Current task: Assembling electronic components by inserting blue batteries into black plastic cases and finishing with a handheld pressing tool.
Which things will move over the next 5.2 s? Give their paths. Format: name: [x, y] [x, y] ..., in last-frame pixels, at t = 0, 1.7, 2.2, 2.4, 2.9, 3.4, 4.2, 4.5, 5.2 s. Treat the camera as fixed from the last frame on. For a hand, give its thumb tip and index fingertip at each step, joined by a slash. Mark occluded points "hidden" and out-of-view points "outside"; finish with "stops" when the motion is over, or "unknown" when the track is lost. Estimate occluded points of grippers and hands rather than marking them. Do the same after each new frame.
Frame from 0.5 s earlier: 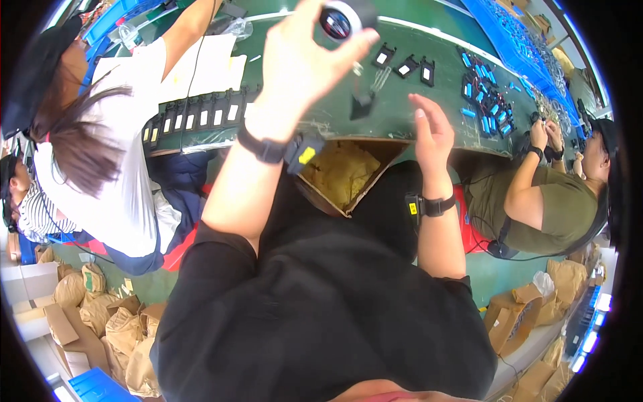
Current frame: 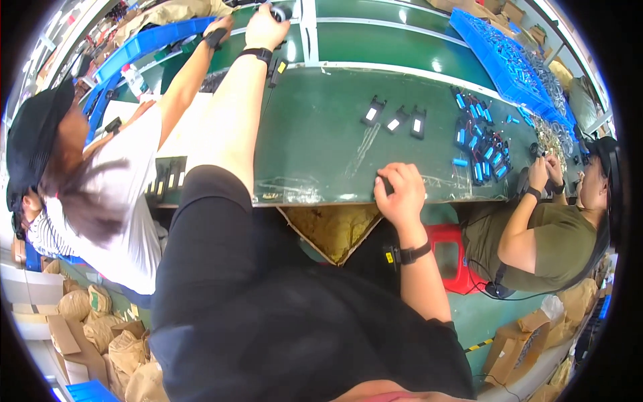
black cylindrical device with gray rim and attached battery case: [278, 14] [299, 51] stops
black cylindrical device with gray rim and attached battery case: hidden hidden hidden hidden hidden hidden [428, 101] [428, 100] [420, 80]
left hand: [294, 23]/[277, 8] [424, 122]/[422, 110] [420, 125]/[420, 112] [419, 126]/[419, 112] [418, 123]/[420, 115] [416, 122]/[417, 114] [392, 99]/[391, 83] [396, 99]/[394, 84] [425, 76]/[418, 61]
right hand: [383, 182]/[385, 177] [429, 120]/[430, 119] [426, 122]/[426, 120] [425, 122]/[425, 121] [423, 123]/[425, 121] [426, 123]/[428, 122] [431, 172]/[427, 158] [430, 105]/[444, 94] [419, 95]/[436, 71]

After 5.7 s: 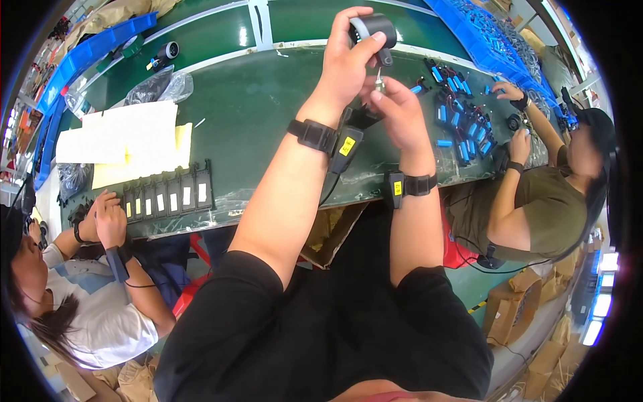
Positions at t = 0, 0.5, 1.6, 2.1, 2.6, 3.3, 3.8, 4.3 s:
black cylindrical device with gray rim and attached battery case: [373, 32] [377, 43] [375, 40] [374, 40] outside [208, 28] [197, 37] [197, 37]
left hand: [385, 40]/[372, 14] [390, 50]/[387, 19] unknown
right hand: [376, 88]/[362, 76] [394, 82]/[373, 72] [393, 84]/[375, 71] [394, 81]/[374, 68] [372, 93]/[363, 93] [357, 94]/[355, 98] [368, 89]/[365, 87] [442, 139]/[441, 123]

